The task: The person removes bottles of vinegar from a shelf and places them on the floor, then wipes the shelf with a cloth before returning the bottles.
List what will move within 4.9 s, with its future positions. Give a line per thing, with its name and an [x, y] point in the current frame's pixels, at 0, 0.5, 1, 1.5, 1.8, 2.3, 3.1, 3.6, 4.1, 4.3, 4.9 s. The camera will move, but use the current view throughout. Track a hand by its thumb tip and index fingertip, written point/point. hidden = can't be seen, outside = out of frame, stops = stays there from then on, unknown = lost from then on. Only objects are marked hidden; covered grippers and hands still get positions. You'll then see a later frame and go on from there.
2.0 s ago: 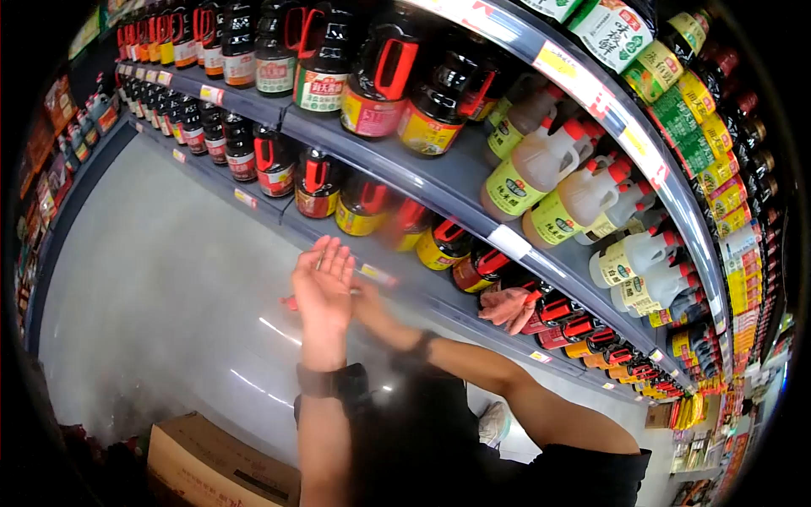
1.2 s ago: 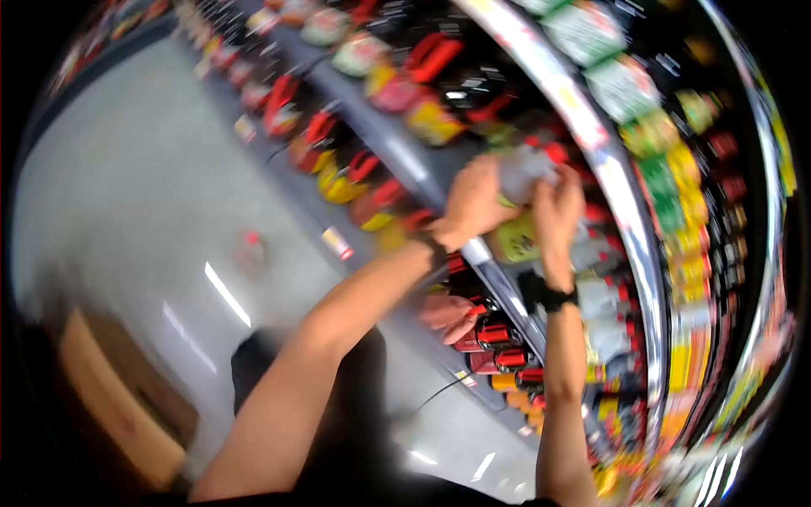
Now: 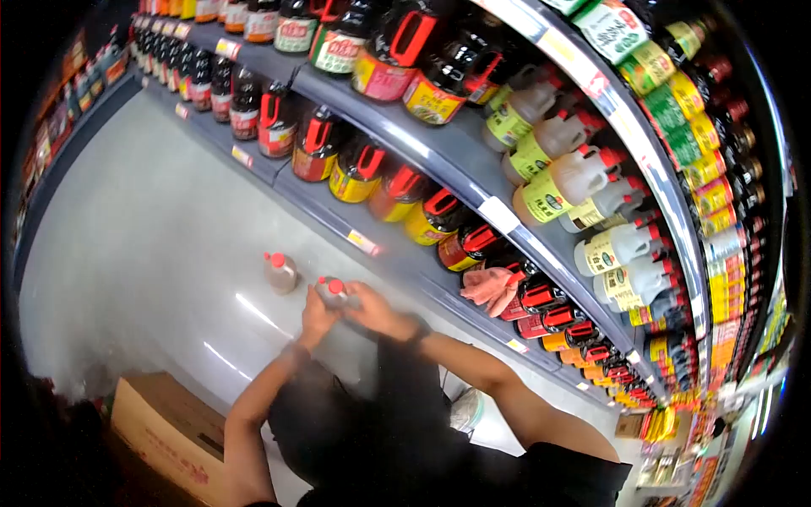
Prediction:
clear vinegar jug with green label and red cap: [561, 186] [561, 186] [573, 180] [569, 182] [567, 187] [455, 166] [347, 244] [346, 265] hidden hidden hidden
left hand: [346, 311]/[318, 283] [391, 218]/[380, 188] [566, 207]/[553, 163] [564, 216]/[542, 159] [568, 218]/[535, 155] [476, 188]/[440, 129] [356, 235]/[348, 205] [359, 268]/[355, 248] [423, 229]/[425, 216] [523, 174]/[512, 161] [561, 171]/[547, 126]
right hand: [347, 307]/[348, 285] [558, 280]/[565, 260] [584, 210]/[600, 194] [582, 202]/[590, 192] [581, 207]/[587, 208] [475, 175]/[480, 174] [350, 234]/[354, 236] [344, 274]/[349, 270] [478, 213]/[478, 206] [517, 216]/[521, 209] [524, 220]/[524, 214]

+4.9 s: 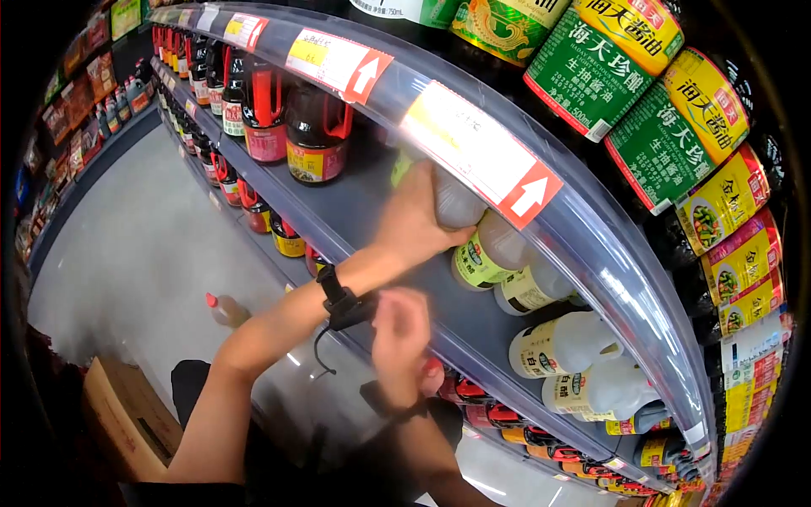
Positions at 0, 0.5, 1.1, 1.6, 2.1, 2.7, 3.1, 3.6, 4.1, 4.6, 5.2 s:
clear vinegar jug with green label and red cap: [456, 200] [370, 272] [262, 253] [242, 275] [246, 295] [238, 305] hidden hidden hidden hidden [256, 299]
clear vinegar jug with green label and red cap: [418, 162] [418, 162] [418, 162] [418, 162] [418, 162] [418, 162] [418, 162] [416, 187] [429, 207] [402, 293] [259, 362]
left hand: [466, 232]/[443, 167] [363, 326]/[322, 234] [250, 277]/[235, 239] [228, 278]/[215, 240] [222, 298]/[220, 267] [235, 298]/[234, 263] [306, 254]/[305, 230] [424, 123]/[426, 106] [427, 151]/[424, 153] [400, 338]/[391, 322] [229, 374]/[240, 377]
right hand: [385, 302]/[385, 295] [350, 309]/[367, 294] [254, 282]/[277, 249] [237, 270]/[241, 272] [246, 288]/[248, 287] [246, 301]/[253, 281] [296, 303]/[324, 264] [381, 330]/[423, 293] [387, 322]/[433, 291] [384, 323]/[475, 305] [267, 384]/[277, 330]

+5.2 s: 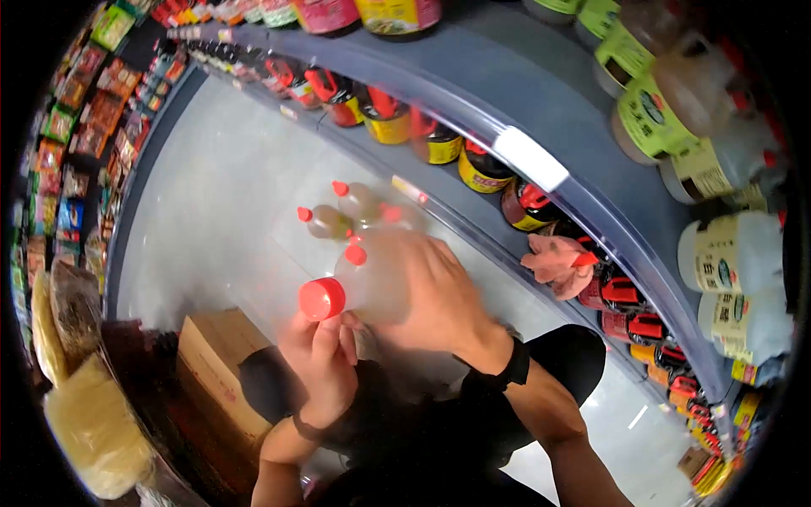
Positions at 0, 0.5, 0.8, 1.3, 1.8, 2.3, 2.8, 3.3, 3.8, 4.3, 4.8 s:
clear vinegar jug with green label and red cap: [367, 279] [360, 320] [374, 309] [378, 296] [324, 266] [301, 248] [306, 242] stops
clear vinegar jug with green label and red cap: [554, 8] [554, 8] [554, 8] [554, 8] [554, 8] [554, 8] [554, 8] [554, 8] [554, 8] outside outside
left hand: [324, 311]/[341, 311] [342, 357]/[342, 340] [347, 341]/[345, 327] [341, 298]/[358, 303] [304, 262]/[318, 258] [285, 244]/[291, 243] [294, 236]/[300, 235] [327, 225]/[334, 214] [446, 149]/[443, 105] outside outside
right hand: [380, 311]/[389, 232] [354, 342]/[350, 277] [370, 330]/[361, 267] [362, 306]/[365, 255] [314, 281]/[295, 248] [289, 263]/[273, 238] [301, 253]/[294, 243] [326, 249]/[326, 235] [396, 212]/[399, 171] [523, 175]/[561, 117] [508, 175]/[540, 120]

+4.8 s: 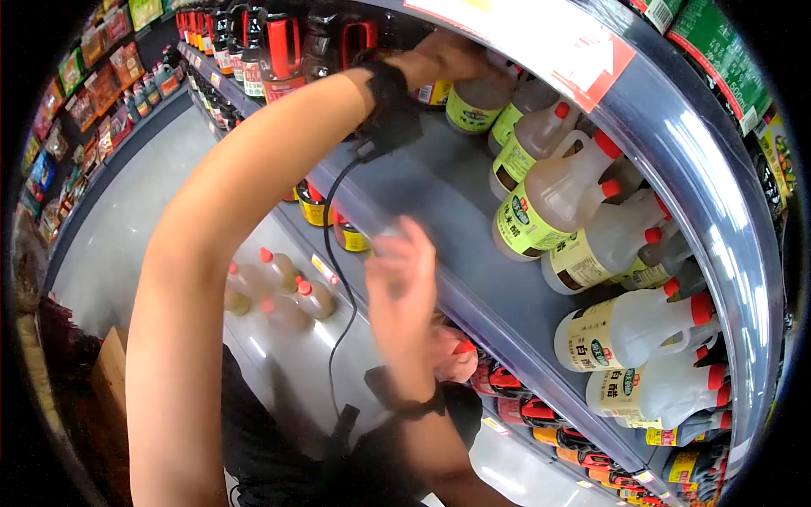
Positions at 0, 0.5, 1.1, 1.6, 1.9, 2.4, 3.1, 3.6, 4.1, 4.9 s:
clear vinegar jug with green label and red cap: [286, 314] [286, 314] [286, 314] [286, 314] [286, 314] [286, 314] [286, 314] [286, 314] [291, 328] [269, 311]
clear vinegar jug with green label and red cap: [478, 101] [417, 173] [310, 282] [251, 332] [249, 342] [243, 328] stops
left hand: [499, 66]/[500, 39] [403, 214]/[370, 198] [290, 375]/[284, 370] [232, 341]/[234, 332] [243, 343]/[243, 340] [238, 333]/[242, 330] [264, 337]/[265, 338] [284, 318]/[287, 315] [286, 326]/[291, 328] [261, 312]/[270, 312]
right hand: [373, 263]/[406, 221] [347, 260]/[431, 222] [282, 305]/[298, 269] [256, 363]/[257, 316] [254, 365]/[245, 328] [238, 341]/[238, 313] [261, 350]/[266, 336] [301, 345]/[299, 317] [295, 324]/[292, 333] [259, 320]/[268, 309]

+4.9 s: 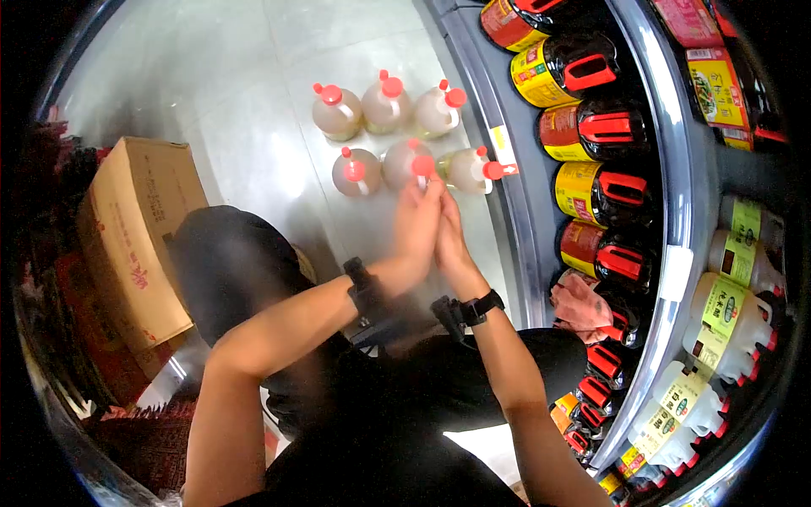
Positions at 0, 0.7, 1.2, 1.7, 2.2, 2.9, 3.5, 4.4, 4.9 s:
clear vinegar jug with green label and red cap: [470, 171] [470, 171] [474, 174] [477, 173] [458, 174] [459, 174] [451, 152] hidden hidden
left hand: [436, 184]/[431, 180] [457, 200]/[430, 187] [507, 203]/[498, 191] [524, 202]/[496, 185] [494, 201]/[481, 185] [489, 191]/[481, 187] [488, 192]/[456, 161] [630, 270]/[629, 196] [769, 327]/[772, 314]
right hand: [419, 189]/[424, 170] [434, 193]/[437, 183] [491, 217]/[499, 206] [490, 196]/[488, 181] [471, 197]/[474, 183] [476, 191]/[471, 173] [468, 189]/[453, 182] [584, 236]/[595, 192] [722, 356]/[733, 351]

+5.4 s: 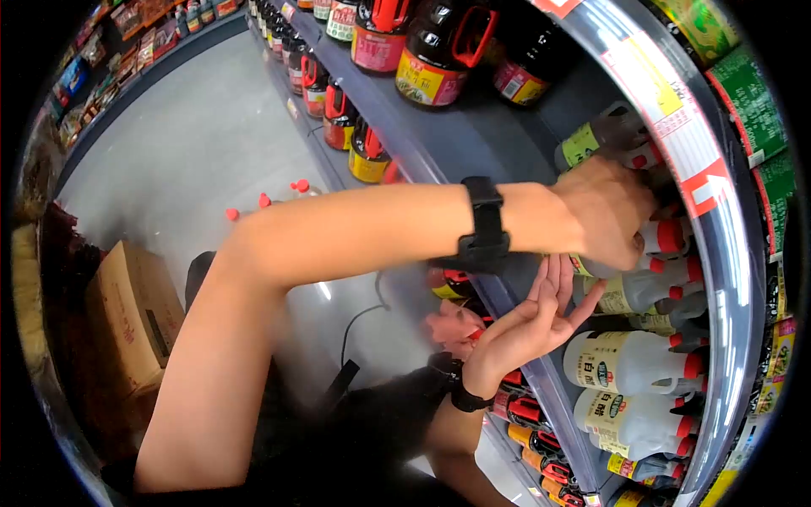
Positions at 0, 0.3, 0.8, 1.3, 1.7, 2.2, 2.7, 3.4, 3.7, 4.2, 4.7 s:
clear vinegar jug with green label and red cap: [615, 243] [573, 259] [455, 263] [300, 300] [287, 319] [290, 316] [283, 309] [271, 303] [271, 296] [262, 287] [265, 271]
left hand: [623, 243]/[620, 223] [552, 344]/[554, 324] [385, 395]/[382, 370] [303, 305]/[308, 301] [291, 317]/[292, 318] [290, 324]/[287, 317] [289, 317]/[289, 315] [281, 318]/[280, 306] [280, 305]/[277, 303] [275, 294]/[274, 288] [293, 277]/[300, 263]
right hand: [554, 285]/[594, 275] [482, 320]/[500, 308] [377, 374]/[396, 346] [285, 316]/[285, 290] [280, 341]/[283, 332] [285, 340]/[293, 304] [274, 331]/[287, 289] [270, 323]/[278, 283] [273, 314]/[276, 282] [263, 303]/[273, 274] [288, 280]/[297, 250]

